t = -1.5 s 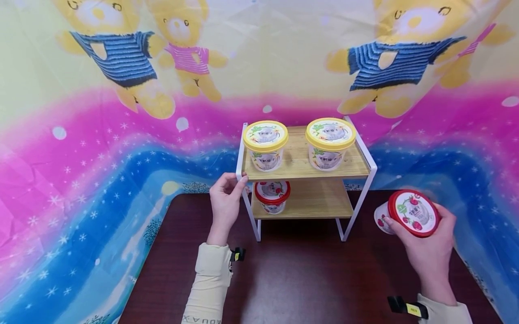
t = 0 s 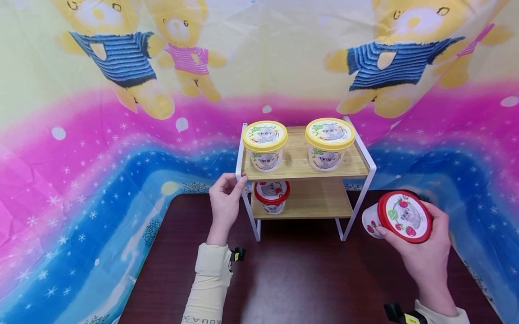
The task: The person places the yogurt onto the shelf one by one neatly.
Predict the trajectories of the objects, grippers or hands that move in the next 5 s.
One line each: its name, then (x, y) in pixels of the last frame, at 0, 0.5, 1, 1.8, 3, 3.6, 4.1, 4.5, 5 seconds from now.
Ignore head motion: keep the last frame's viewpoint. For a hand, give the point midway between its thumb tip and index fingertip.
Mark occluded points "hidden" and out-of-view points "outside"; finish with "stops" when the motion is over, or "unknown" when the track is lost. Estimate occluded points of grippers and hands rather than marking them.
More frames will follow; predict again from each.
red-lidded strawberry yogurt cup: (397, 217) (389, 218) (382, 218) (372, 218) (346, 219) (336, 214) (337, 213) (339, 212) (338, 209)
right hand: (408, 213) (397, 214) (389, 215) (378, 216) (351, 216) (342, 212) (343, 210) stops

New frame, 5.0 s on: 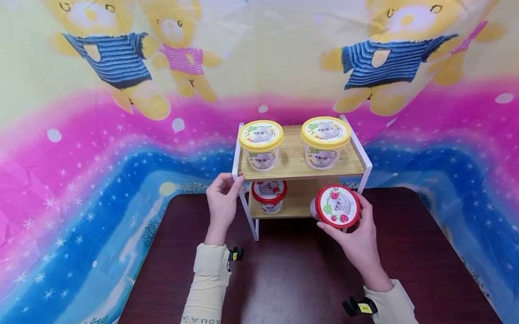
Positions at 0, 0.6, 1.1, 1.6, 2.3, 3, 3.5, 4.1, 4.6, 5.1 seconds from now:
red-lidded strawberry yogurt cup: (335, 207) (331, 200) (327, 197) (324, 196) (321, 195) stops
right hand: (342, 206) (337, 198) (333, 196) (330, 193) (327, 192) (326, 189) (325, 188) (325, 187) (325, 187) (330, 187)

